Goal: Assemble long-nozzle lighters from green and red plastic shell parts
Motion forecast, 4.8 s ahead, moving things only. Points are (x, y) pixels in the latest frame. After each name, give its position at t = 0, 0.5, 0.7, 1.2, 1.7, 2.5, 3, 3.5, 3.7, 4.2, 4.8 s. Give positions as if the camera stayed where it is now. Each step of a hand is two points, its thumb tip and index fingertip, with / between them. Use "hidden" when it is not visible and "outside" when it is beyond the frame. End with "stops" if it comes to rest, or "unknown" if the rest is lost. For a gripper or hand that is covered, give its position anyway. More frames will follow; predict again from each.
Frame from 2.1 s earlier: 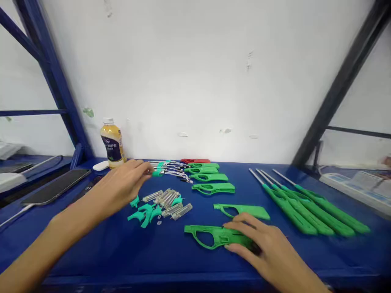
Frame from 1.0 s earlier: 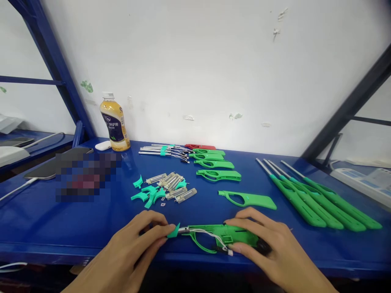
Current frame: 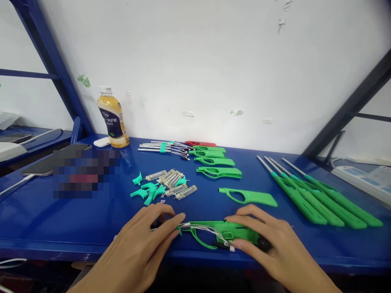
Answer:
metal nozzle with teal collar and wires: (176, 227) (170, 224) stops
black-handled screwdriver: (264, 243) (264, 243) (263, 243) (264, 243) (263, 243) (264, 243) (263, 243) (263, 244) (270, 250) (262, 247) (250, 242)
left hand: (172, 233)/(187, 213) (173, 227)/(194, 222) (172, 231)/(195, 224) (161, 230)/(197, 223) (163, 225)/(187, 233) (165, 225)/(193, 230) (164, 227)/(192, 235) (160, 227)/(196, 226) (157, 229)/(192, 225) stops
right hand: (233, 238)/(224, 225) (232, 238)/(224, 226) (232, 237)/(225, 225) (232, 237)/(223, 224) (232, 237)/(224, 225) (233, 238)/(225, 225) (232, 237)/(224, 225) (233, 237)/(225, 224) (234, 248)/(231, 230) (230, 231)/(224, 231) (220, 232)/(222, 234)

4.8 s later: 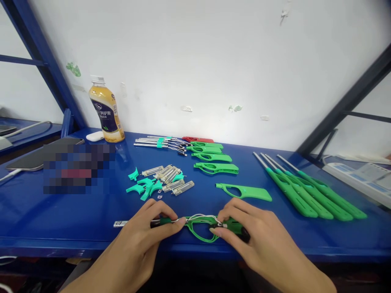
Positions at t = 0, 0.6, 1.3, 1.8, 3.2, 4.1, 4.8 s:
green lighter shell half: (220, 226) (207, 227) (220, 226) (221, 227) (228, 223) stops
metal nozzle with teal collar and wires: (164, 221) (164, 221) (164, 221) (163, 220) (150, 221) (147, 220) (139, 223)
black-handled screwdriver: (246, 235) (280, 214) (304, 219) hidden (292, 236) stops
left hand: (154, 223)/(190, 223) (154, 223)/(192, 222) (154, 223)/(189, 222) (162, 223)/(188, 218) (203, 218)/(210, 224) (205, 214)/(212, 219) (204, 216)/(211, 213)
right hand: (216, 226)/(219, 228) (216, 221)/(215, 227) (223, 232)/(223, 225) (227, 224)/(227, 226) (235, 236)/(227, 228) (233, 235)/(226, 228) (232, 235)/(225, 228)

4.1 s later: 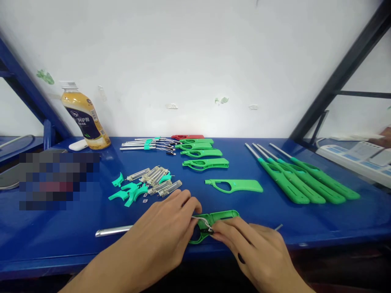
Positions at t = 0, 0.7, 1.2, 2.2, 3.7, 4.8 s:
green lighter shell half: (214, 221) (213, 222) (207, 224) (206, 225) (210, 224) (211, 225)
metal nozzle with teal collar and wires: (129, 229) (120, 233) (166, 228) (160, 223) (162, 223) (132, 227)
black-handled screwdriver: (277, 229) (276, 227) (245, 252) (243, 242) (244, 240) (244, 238)
left hand: (191, 215)/(199, 219) (191, 216)/(197, 213) (159, 233)/(168, 223) (160, 222)/(170, 213) unknown

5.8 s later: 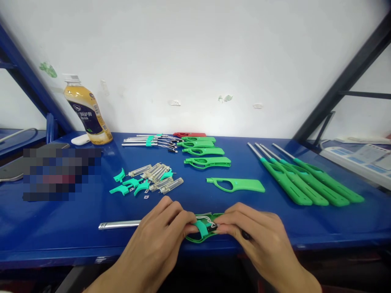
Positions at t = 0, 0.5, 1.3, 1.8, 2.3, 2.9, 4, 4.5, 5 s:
metal nozzle with teal collar and wires: (134, 223) (136, 223) (135, 223) (137, 224) (138, 224) (138, 224) (141, 225) stops
left hand: (189, 217)/(196, 225) (174, 219)/(199, 219) (171, 219)/(200, 217) (186, 227)/(203, 219) (191, 231)/(201, 227) (191, 234)/(202, 225) (187, 231)/(199, 222) (186, 233)/(199, 223) (186, 234)/(199, 224)
right hand: (218, 226)/(215, 227) (221, 232)/(213, 228) (219, 228)/(213, 224) (220, 230)/(211, 223) (222, 232)/(212, 225) (225, 228)/(214, 223) (213, 210)/(209, 210) stops

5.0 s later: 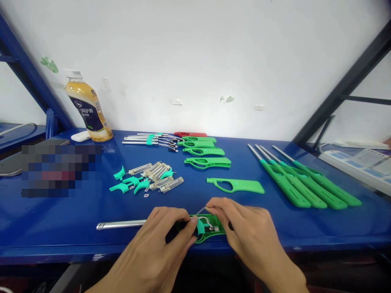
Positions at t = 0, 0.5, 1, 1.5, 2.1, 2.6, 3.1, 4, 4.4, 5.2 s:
green lighter shell half: (215, 225) (211, 224) (212, 224) (212, 225) (210, 225) (207, 228) stops
metal nozzle with teal collar and wires: (142, 223) (139, 226) (138, 224) (152, 223) stops
clear gas cartridge: (173, 185) (173, 185) (173, 185) (173, 185) (173, 185) (173, 185) (169, 190) (192, 200) (180, 218) (172, 227)
black-handled screwdriver: hidden hidden hidden hidden hidden (241, 175) (223, 173) hidden hidden (248, 220)
tiny metal clip: (147, 195) (147, 195) (147, 195) hidden hidden hidden hidden (167, 204) (166, 213) (161, 222)
left hand: (185, 233)/(199, 223) (186, 233)/(199, 225) (185, 232)/(199, 224) (169, 222)/(188, 215) (157, 201)/(167, 202) (144, 190)/(148, 193) (146, 191)/(148, 198) (150, 204)/(168, 207) (152, 213)/(164, 218) (137, 230)/(126, 275)
right hand: (213, 210)/(208, 208) (207, 200)/(203, 205) (211, 209)/(207, 208) (217, 214)/(209, 205) (217, 220)/(211, 218) (189, 196)/(181, 191) (176, 192)/(173, 184) (196, 211)/(189, 200) (185, 228)/(184, 226) (183, 245)/(172, 223)

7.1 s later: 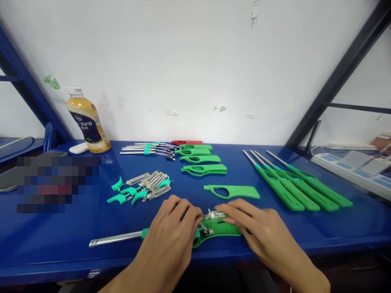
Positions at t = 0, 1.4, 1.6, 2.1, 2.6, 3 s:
left hand: (196, 216)/(203, 221) (194, 217)/(203, 225) (194, 218)/(204, 227) (195, 220)/(206, 228) (197, 219)/(206, 223) (196, 230)/(210, 225)
right hand: (232, 217)/(215, 208) (232, 221)/(215, 209) (236, 221)/(216, 210) (234, 223)/(215, 210) (232, 224)/(216, 212) (240, 222)/(216, 211)

